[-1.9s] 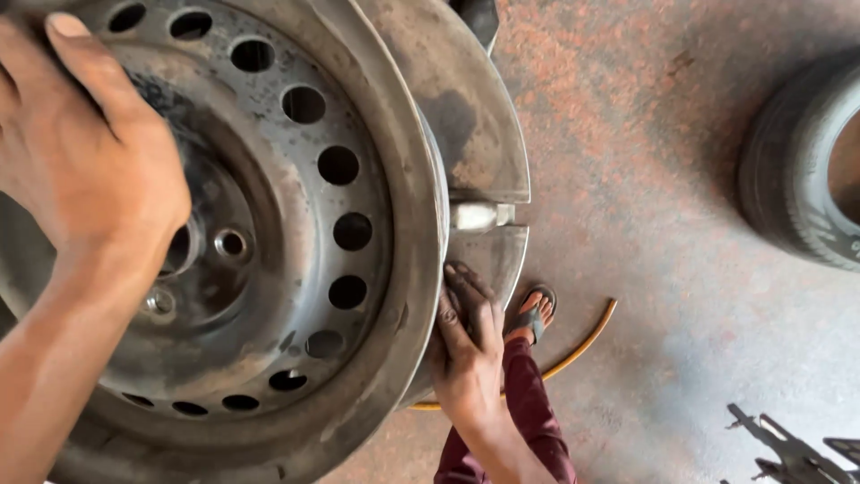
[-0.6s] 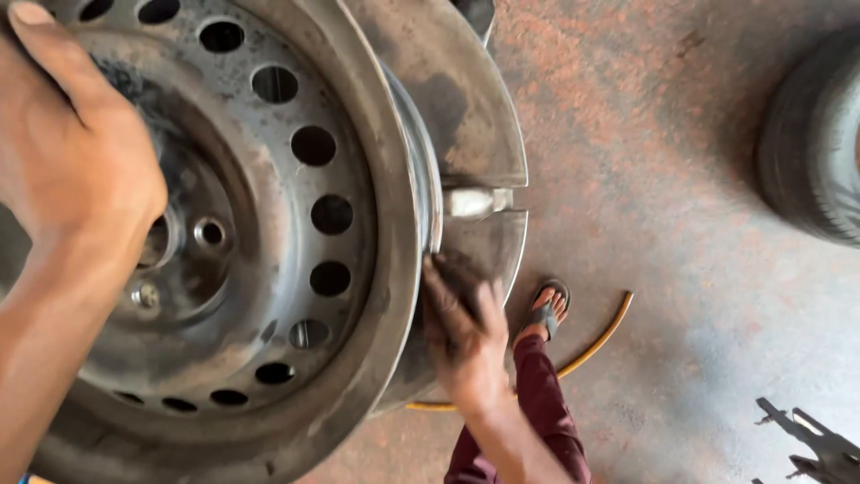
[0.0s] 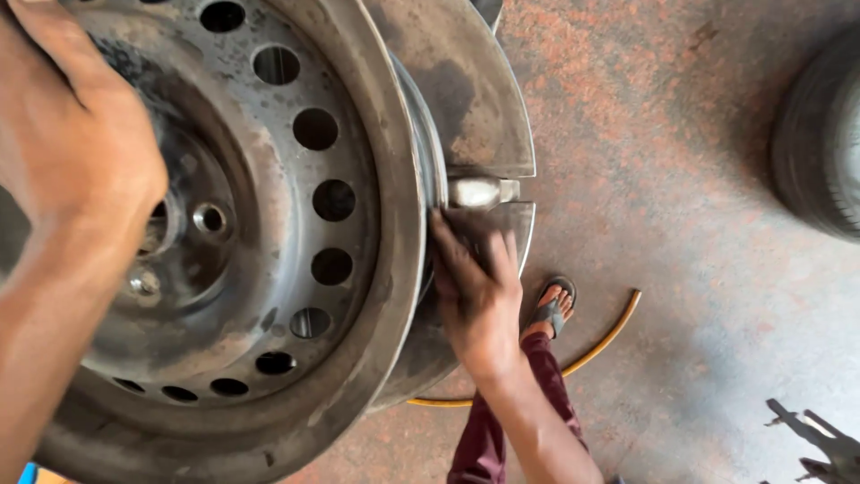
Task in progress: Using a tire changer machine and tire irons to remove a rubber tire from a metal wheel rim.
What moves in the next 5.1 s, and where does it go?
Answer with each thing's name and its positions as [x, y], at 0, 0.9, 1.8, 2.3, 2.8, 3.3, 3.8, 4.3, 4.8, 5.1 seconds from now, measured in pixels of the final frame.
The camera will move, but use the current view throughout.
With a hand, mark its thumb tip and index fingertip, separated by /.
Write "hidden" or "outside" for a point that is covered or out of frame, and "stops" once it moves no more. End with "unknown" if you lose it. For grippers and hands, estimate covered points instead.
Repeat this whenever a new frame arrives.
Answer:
steel wheel rim: [159, 218] [164, 192] [171, 194] [188, 179] [175, 176] [171, 162] [145, 122] [142, 116] [143, 97] [134, 88]
green and dark scouring pad: [470, 253] [472, 218] [487, 196] [436, 29] [480, 130] [451, 74] [459, 73] [447, 86] [408, 36] [436, 65]
round metal turntable: [316, 195] [316, 195] [316, 195] [316, 195] [316, 195] [316, 195] [316, 195] [307, 162] [299, 143] [295, 132]
left hand: [39, 24]/[49, 15] [73, 72]/[82, 41] outside [84, 36]/[65, 35] [68, 16]/[48, 10] [74, 13]/[57, 11] outside outside outside outside
right hand: [448, 280]/[436, 226] [448, 281]/[433, 220] [470, 231]/[447, 170] [451, 101]/[418, 50] [476, 147]/[438, 103] [460, 124]/[408, 50] [454, 115]/[404, 39] [445, 112]/[405, 52] [438, 97]/[388, 29] [451, 107]/[399, 51]

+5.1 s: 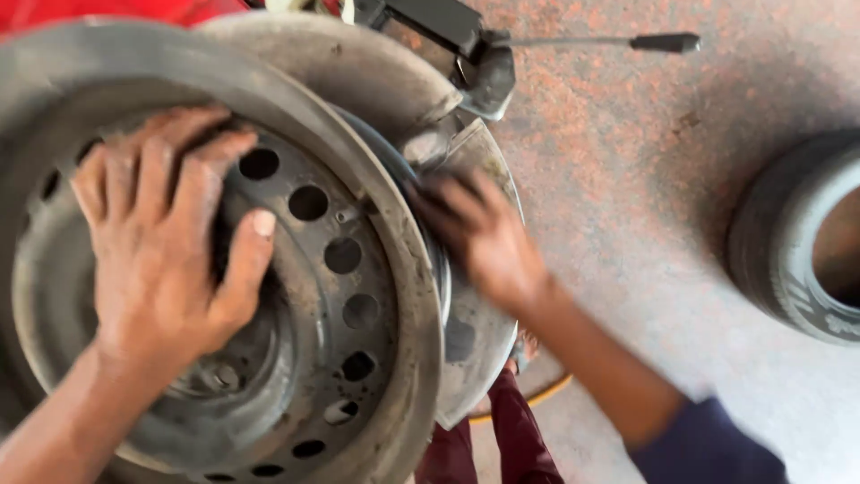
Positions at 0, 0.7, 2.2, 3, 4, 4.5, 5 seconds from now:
steel wheel rim: [202, 289] [205, 299] [210, 308] [192, 300] [205, 289] [209, 280] [195, 295]
green and dark scouring pad: [443, 204] [469, 274] [464, 316] [463, 308] [477, 261] [469, 241] [469, 271]
left hand: [270, 208]/[241, 135] [304, 270]/[294, 186] [306, 268]/[292, 187] [297, 260]/[285, 179] [304, 255]/[293, 176] [315, 277]/[317, 192] [312, 305]/[314, 194]
right hand: [451, 238]/[413, 192] [455, 294]/[430, 243] [439, 281]/[457, 273] [444, 306]/[480, 270] [443, 268]/[472, 238] [432, 229]/[456, 202] [431, 258]/[462, 228]

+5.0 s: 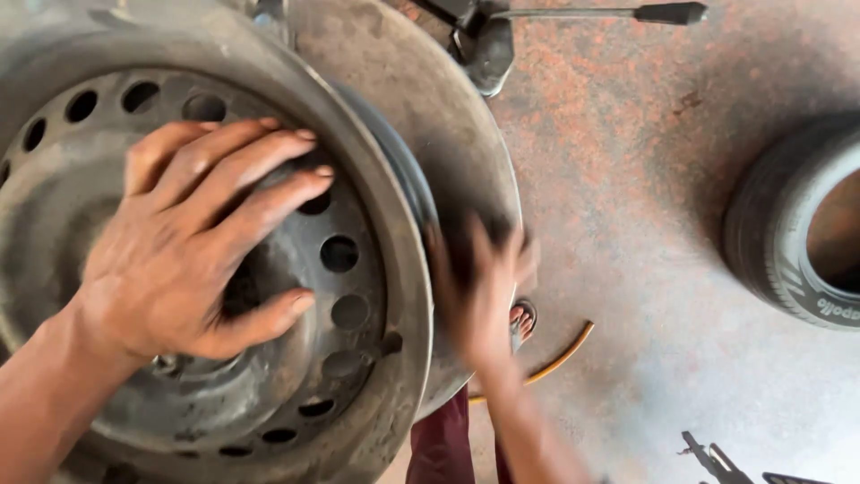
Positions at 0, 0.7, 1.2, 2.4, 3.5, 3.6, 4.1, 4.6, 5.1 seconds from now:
steel wheel rim: [188, 272] [186, 259] [185, 252] [174, 250] [185, 257] [178, 229] [194, 251] [197, 247] [190, 265]
green and dark scouring pad: [470, 253] [454, 154] [482, 234] [474, 195] [484, 229] [453, 122] [483, 226] [468, 145] [481, 243]
round metal turntable: [306, 215] [299, 201] [299, 188] [290, 191] [306, 208] [303, 184] [311, 204] [319, 208] [312, 225]
left hand: [310, 285]/[312, 169] [292, 198]/[258, 90] [293, 205]/[269, 104] [278, 231]/[284, 145] [282, 268]/[300, 196] [284, 270]/[302, 199] [274, 266]/[283, 194] [266, 258]/[260, 173] [261, 268]/[281, 196]
right hand: [431, 239]/[464, 208] [418, 189]/[448, 160] [429, 211]/[456, 188] [423, 191]/[454, 162] [427, 202]/[451, 186] [418, 176]/[443, 170] [431, 208]/[461, 196] [427, 184]/[452, 173] [440, 237]/[471, 202]

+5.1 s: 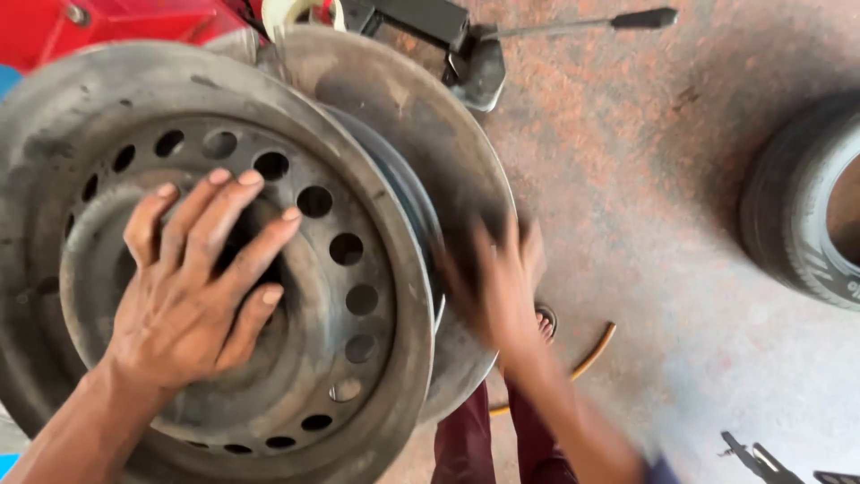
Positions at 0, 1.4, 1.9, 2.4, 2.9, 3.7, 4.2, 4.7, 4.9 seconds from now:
steel wheel rim: [215, 282] [210, 273] [219, 279] [212, 281] [225, 289] [200, 261] [177, 283] [144, 314] [113, 333]
green and dark scouring pad: [477, 249] [464, 253] [443, 165] [467, 275] [476, 232] [444, 164] [550, 290] [656, 314] [578, 329]
left hand: [276, 281]/[289, 218] [270, 280]/[286, 217] [258, 261]/[226, 172] [249, 241]/[226, 151] [242, 225]/[208, 135] [274, 233]/[255, 136] [288, 253]/[285, 149] [275, 252]/[253, 145] [363, 358]/[292, 281]
right hand: [438, 247]/[465, 212] [429, 303]/[428, 231] [423, 270]/[420, 191] [424, 342]/[432, 260] [433, 307]/[436, 234] [420, 222]/[399, 174] [522, 291]/[526, 269] [650, 292]/[636, 283] [582, 291]/[557, 286]

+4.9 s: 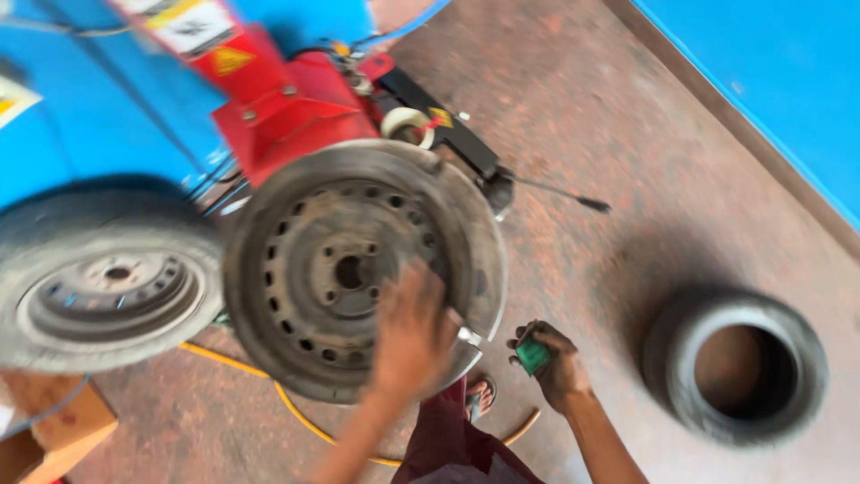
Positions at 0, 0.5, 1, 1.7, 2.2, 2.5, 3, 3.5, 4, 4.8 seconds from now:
steel wheel rim: [347, 273] [354, 271] [237, 267] [173, 363] [100, 404] [359, 322] [372, 279] [349, 255] [358, 255] [354, 263]
green and dark scouring pad: [532, 351] [522, 277] [524, 235] [243, 233] [240, 331] [423, 254] [504, 234] [486, 327] [475, 311] [470, 308]
left hand: [450, 317]/[432, 275] [468, 297]/[459, 285] [214, 283]/[219, 302] [95, 458]/[133, 477] unknown
right hand: [539, 331]/[527, 326] [494, 280]/[507, 276] [503, 229]/[507, 230] [221, 218]/[240, 222] [223, 305]/[241, 302] [413, 235]/[424, 234] [493, 216]/[494, 217] [478, 318]/[479, 301] [463, 295]/[464, 294] [456, 290]/[467, 287]

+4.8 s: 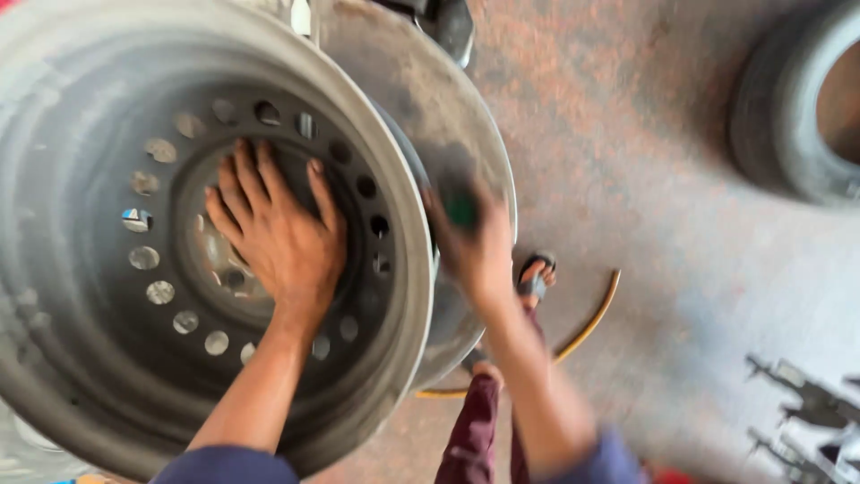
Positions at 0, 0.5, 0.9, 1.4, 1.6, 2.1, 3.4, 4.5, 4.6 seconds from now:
steel wheel rim: [222, 231] [224, 222] [223, 230] [218, 233] [215, 228] [207, 221] stops
green and dark scouring pad: [460, 204] [459, 245] [442, 316] [439, 175] [461, 251] [400, 101] [451, 188] [438, 166] [379, 84]
round metal turntable: [316, 202] [316, 202] [316, 202] [316, 202] [316, 202] [316, 202] [306, 196] [295, 174] [294, 163]
left hand: [310, 162]/[256, 138] [315, 161]/[261, 139] [311, 163]/[256, 140] [316, 165]/[259, 142] [317, 161]/[261, 138] [309, 159]/[251, 128] [314, 159]/[255, 129] [339, 218]/[300, 160] [342, 225]/[300, 163]
right hand: [422, 188]/[440, 174] [439, 234]/[481, 210] [460, 314]/[468, 288] [422, 185]/[448, 164] [428, 217]/[445, 199] [374, 111]/[397, 95] [410, 163]/[423, 148] [385, 127]/[405, 105] [357, 96]/[377, 72]

